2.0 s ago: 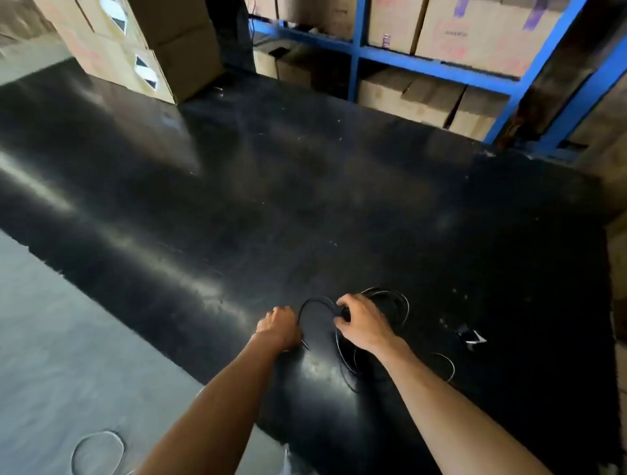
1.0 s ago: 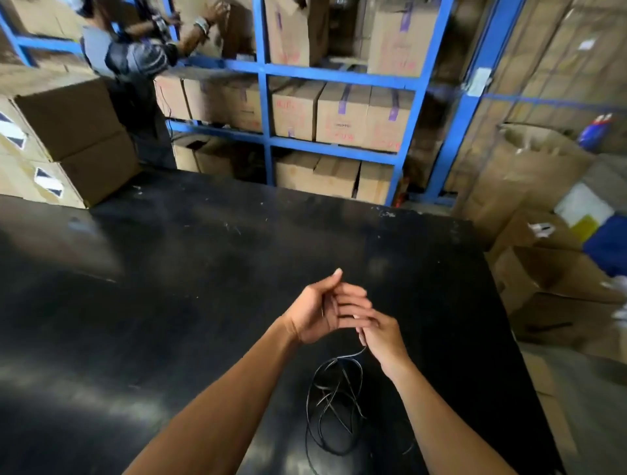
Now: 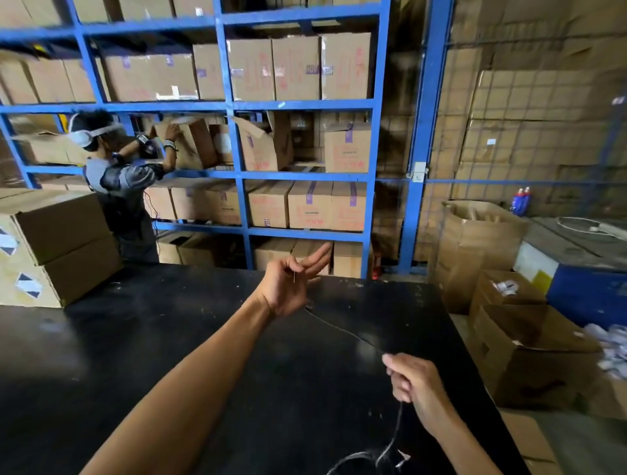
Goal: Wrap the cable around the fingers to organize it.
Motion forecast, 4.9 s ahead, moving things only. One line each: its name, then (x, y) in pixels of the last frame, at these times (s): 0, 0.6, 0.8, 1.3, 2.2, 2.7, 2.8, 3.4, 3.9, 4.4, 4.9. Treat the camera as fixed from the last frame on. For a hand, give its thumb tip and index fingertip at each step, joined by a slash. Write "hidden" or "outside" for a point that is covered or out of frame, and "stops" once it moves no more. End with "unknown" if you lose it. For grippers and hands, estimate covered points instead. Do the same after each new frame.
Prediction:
black cable: (382, 392) (395, 343) (326, 299) (383, 286) (309, 284) (356, 285) (351, 270) (312, 287) (347, 273) (302, 290) (352, 280)
left hand: (303, 271)/(334, 253) (325, 281)/(366, 259) (291, 244)/(320, 213) (304, 294)/(336, 279) (285, 259)/(304, 239) (338, 280)/(383, 268) (331, 258)/(380, 235) (299, 280)/(327, 264) (324, 267)/(372, 242) (291, 281)/(316, 263) (329, 268)/(377, 249)
right hand: (382, 361)/(391, 378) (367, 260)/(364, 267) (343, 319)/(333, 330) (397, 243)/(392, 255) (367, 306)/(364, 319) (373, 230)/(370, 234) (366, 256)/(360, 260) (370, 252)/(369, 260) (364, 260)/(360, 264) (373, 284)/(375, 302) (364, 253)/(359, 257)

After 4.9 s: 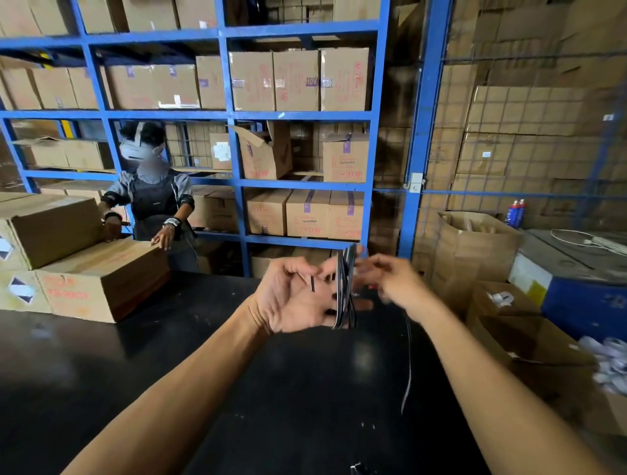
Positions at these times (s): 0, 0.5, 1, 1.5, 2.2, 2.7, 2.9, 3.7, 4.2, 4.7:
black cable: (345, 289) (298, 279) (344, 295) (303, 268) (330, 253) (313, 283) (338, 306) (308, 268) (330, 308) (333, 313)
left hand: (322, 277)/(369, 259) (286, 272)/(302, 261) (323, 285)/(365, 282) (288, 261)/(305, 248) (305, 247)/(342, 225) (299, 276)/(308, 269) (324, 300)/(350, 297) (291, 259)/(317, 249) (326, 294)/(355, 303) (324, 291)/(321, 304)
right hand: (357, 262)/(353, 266) (355, 290)/(357, 306) (359, 262)/(355, 265) (340, 314)/(338, 327) (349, 289)/(340, 297) (355, 272)/(354, 284) (348, 254)/(352, 254) (347, 302)/(341, 304) (345, 281)/(347, 278) (337, 283)/(332, 258)

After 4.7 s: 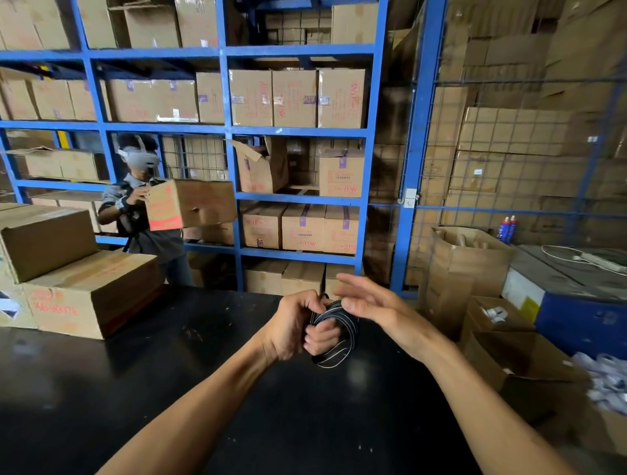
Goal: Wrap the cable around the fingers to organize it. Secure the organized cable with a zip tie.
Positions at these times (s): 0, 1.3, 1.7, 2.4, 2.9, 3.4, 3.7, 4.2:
black cable: (334, 335) (338, 323) (341, 337) (348, 342) (358, 359) (333, 436) (318, 468) outside
left hand: (325, 312)/(322, 326) (334, 283)/(350, 298) (330, 299)/(332, 310) (335, 298)/(350, 315) (350, 327)/(356, 340) (323, 414)/(330, 422) (311, 445)/(316, 455) (319, 454)/(323, 460)
right hand: (339, 304)/(333, 278) (341, 288)/(335, 288) (342, 306)/(331, 307) (353, 289)/(349, 301) (362, 308)/(353, 318) (359, 404)/(356, 411) outside outside

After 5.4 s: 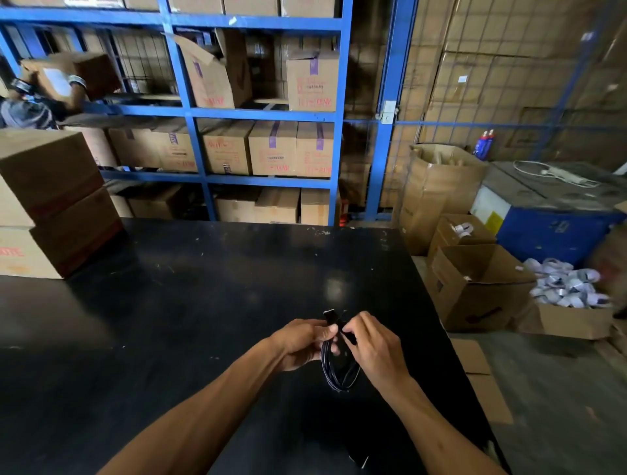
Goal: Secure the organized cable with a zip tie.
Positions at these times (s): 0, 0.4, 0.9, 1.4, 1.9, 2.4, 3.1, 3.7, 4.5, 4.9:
black cable: (340, 362) (328, 355) (328, 333) (335, 325) (331, 328) (326, 369) (327, 329) (327, 320) (330, 312) (321, 316)
black cable tie: (332, 318) (334, 321) (348, 303) (338, 296) (326, 301) (319, 340) (309, 308) (308, 297) (318, 290) (295, 301)
black cable tie with white tag: (359, 458) (359, 458) (359, 458) (359, 458) (359, 458) (345, 434) (337, 347) (337, 341) (339, 336) (339, 332)
left hand: (339, 331)/(342, 331) (332, 335)/(337, 331) (318, 323)/(327, 328) (322, 319)/(325, 319) (320, 348)/(325, 336) (317, 389)/(322, 375) (328, 350)/(328, 339) (329, 341)/(325, 329) (331, 342)/(328, 325) (323, 331)/(323, 326)
right hand: (342, 336)/(350, 334) (341, 326)/(342, 323) (350, 308)/(350, 293) (356, 353)/(350, 333) (367, 356)/(358, 332) (357, 419)/(355, 421) (346, 354)/(343, 354) (346, 346)/(347, 337) (341, 323)/(342, 334) (347, 333)/(349, 320)

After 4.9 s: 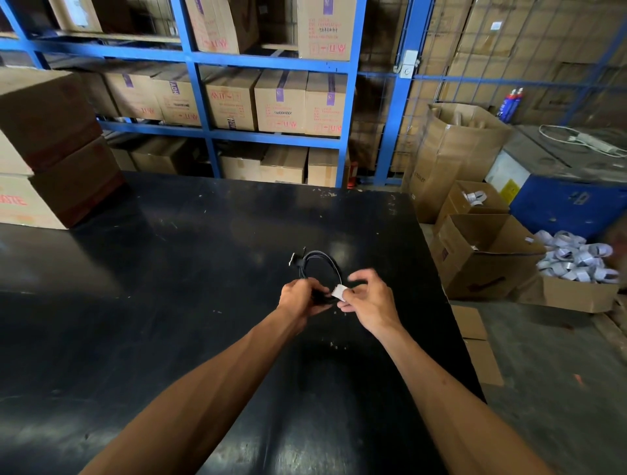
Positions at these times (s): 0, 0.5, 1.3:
black cable: (321, 276) (333, 297) (343, 323)
black cable tie: (296, 260) (311, 278) hidden
black cable tie with white tag: (339, 292) (354, 306) (362, 314)
left hand: (323, 291)/(323, 286) (322, 282)/(322, 291) (321, 323)/(318, 327)
right hand: (347, 294)/(350, 282) (360, 305)/(358, 301) (358, 317)/(354, 322)

